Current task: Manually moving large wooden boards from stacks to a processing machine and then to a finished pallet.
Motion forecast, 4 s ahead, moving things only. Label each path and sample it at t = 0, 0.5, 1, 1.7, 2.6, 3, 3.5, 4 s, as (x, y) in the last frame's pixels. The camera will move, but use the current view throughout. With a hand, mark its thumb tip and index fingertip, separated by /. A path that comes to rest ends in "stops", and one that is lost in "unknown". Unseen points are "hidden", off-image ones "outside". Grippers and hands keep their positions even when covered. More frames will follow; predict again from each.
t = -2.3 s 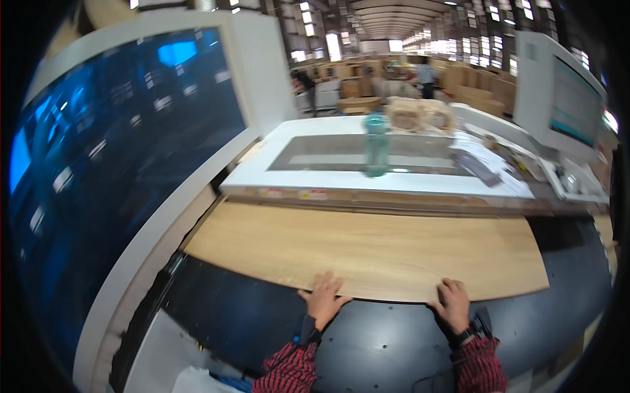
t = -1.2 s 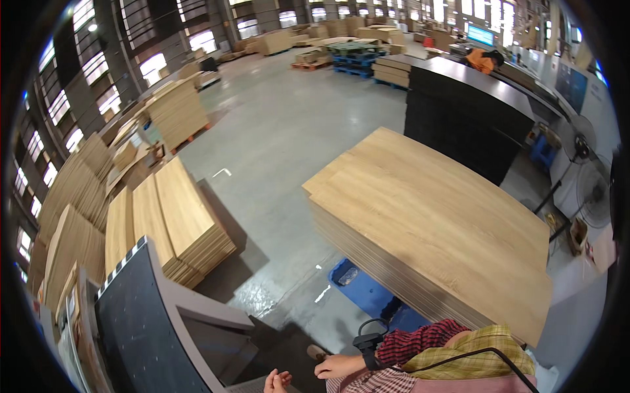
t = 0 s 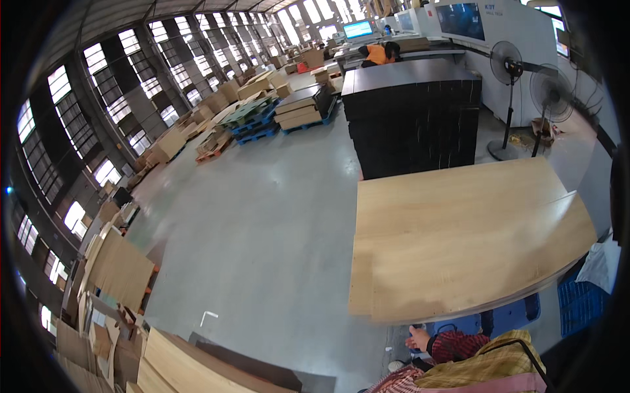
long light-oak board: (482, 260) (482, 260) (470, 262) (482, 258) (439, 240) (394, 250) (357, 263) (337, 242)
left hand: outside (271, 367)/(276, 367) (271, 308)/(274, 311) (326, 246)/(330, 249) (359, 220)/(356, 223) (325, 241)/(324, 246) (333, 242)/(332, 246) (321, 228)/(319, 232)
right hand: (410, 328)/(409, 332) (421, 321)/(415, 327) (405, 320)/(400, 322) (405, 331)/(396, 334) (332, 286)/(329, 292) (294, 275)/(299, 277) (263, 261)/(268, 254) (239, 249)/(239, 253)

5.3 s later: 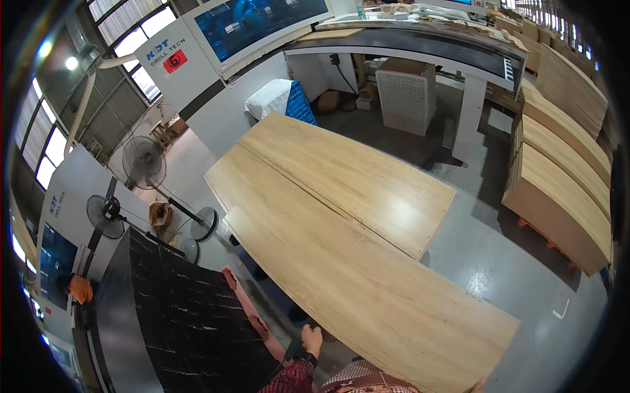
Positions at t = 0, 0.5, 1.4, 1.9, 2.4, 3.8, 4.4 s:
long light-oak board: (349, 293) (350, 273) (306, 245) (304, 241) (302, 236) (303, 218) hidden
left hand: (316, 328)/(311, 326) (313, 318)/(308, 311) (294, 291)/(284, 287) (294, 294)/(289, 288) (290, 293)/(290, 289) (376, 277)/(371, 273) (473, 243)/(470, 244)
right hand: (478, 377)/(469, 380) (461, 379)/(453, 382) (399, 351)/(395, 359) (365, 329)/(369, 341) (354, 320)/(358, 329) (459, 307)/(458, 313) (476, 289)/(474, 291)

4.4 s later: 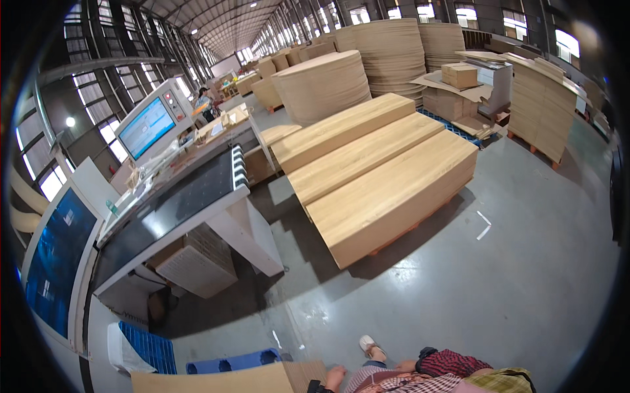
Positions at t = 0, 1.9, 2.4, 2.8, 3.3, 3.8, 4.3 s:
long light-oak board: (372, 156) (358, 158) (367, 160) (373, 164) (394, 173) (393, 164) (364, 162)
left hand: (344, 365)/(344, 363) (306, 215)/(306, 215) (308, 218)/(310, 220) (321, 213)/(323, 216) (339, 232)/(341, 231) (365, 216)/(366, 222) (319, 196)/(316, 199)
right hand: (393, 370)/(394, 369) (335, 229)/(334, 234) (330, 215)/(328, 218) (344, 221)/(348, 230) (378, 243)/(381, 249) (364, 226)/(371, 231) (312, 197)/(316, 200)

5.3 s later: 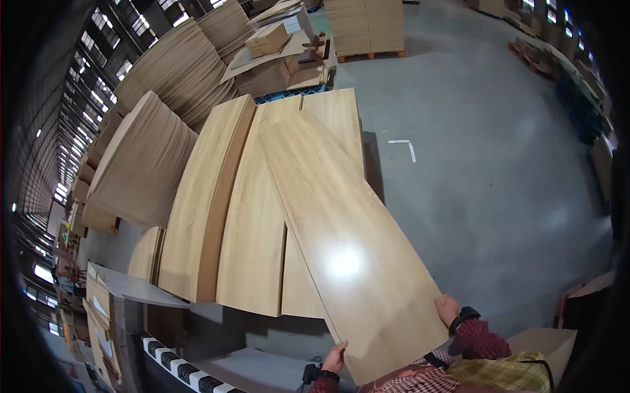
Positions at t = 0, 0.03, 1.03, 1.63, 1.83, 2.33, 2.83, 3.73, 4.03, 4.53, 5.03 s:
long light-oak board: (335, 231) (337, 232) (256, 238) stops
left hand: (346, 342)/(350, 340) (346, 341)/(351, 339) (344, 369)/(344, 367) (350, 346)/(354, 343) (356, 348)/(358, 346) (343, 391)/(343, 387) outside outside outside outside unknown
right hand: (438, 297)/(442, 300) (438, 298)/(442, 301) (305, 346)/(303, 354) (406, 289)/(405, 290) (383, 274)/(382, 278) (346, 375)/(349, 375) outside outside outside outside unknown

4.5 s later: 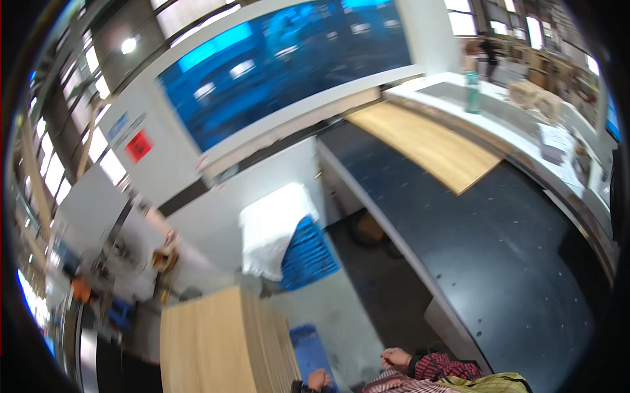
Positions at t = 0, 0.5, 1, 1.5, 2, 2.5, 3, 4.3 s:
long light-oak board: (423, 144) (423, 144) (423, 144) (423, 144) (423, 144) (495, 187) (479, 189) (470, 293)
left hand: (326, 373)/(328, 376) (337, 265)/(337, 264) (388, 186)/(389, 177) (430, 209)/(434, 195) (438, 218)/(443, 210) (472, 201)/(478, 190) (444, 223)/(454, 216) (432, 160)/(432, 158)
right hand: (383, 354)/(380, 358) (396, 299)/(389, 305) (412, 243)/(411, 242) (431, 257)/(432, 255) (436, 258)/(436, 256) (443, 259)/(444, 259) (433, 253)/(434, 254) (400, 271)/(402, 267)

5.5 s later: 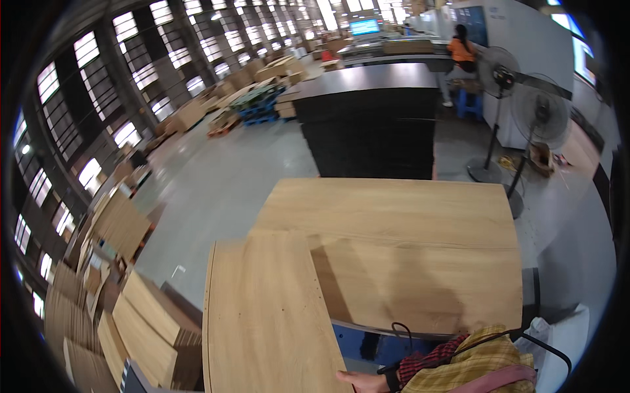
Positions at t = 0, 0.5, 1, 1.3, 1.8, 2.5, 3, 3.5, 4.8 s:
long light-oak board: (271, 339) (342, 288) (374, 312) (385, 307) (296, 275) (296, 275) (296, 275) hidden hidden
long light-oak board: (135, 329) (135, 329) (135, 329) (135, 329) (135, 329) (135, 329) (135, 329) (135, 329) (137, 349)
right hand: (338, 375)/(327, 380) (382, 335)/(367, 334) (391, 376)/(382, 371) (397, 363)/(389, 358) (366, 355)/(361, 360) (287, 331)/(289, 335) (293, 336)/(294, 336) (177, 324)/(179, 326) (182, 352)/(187, 354)

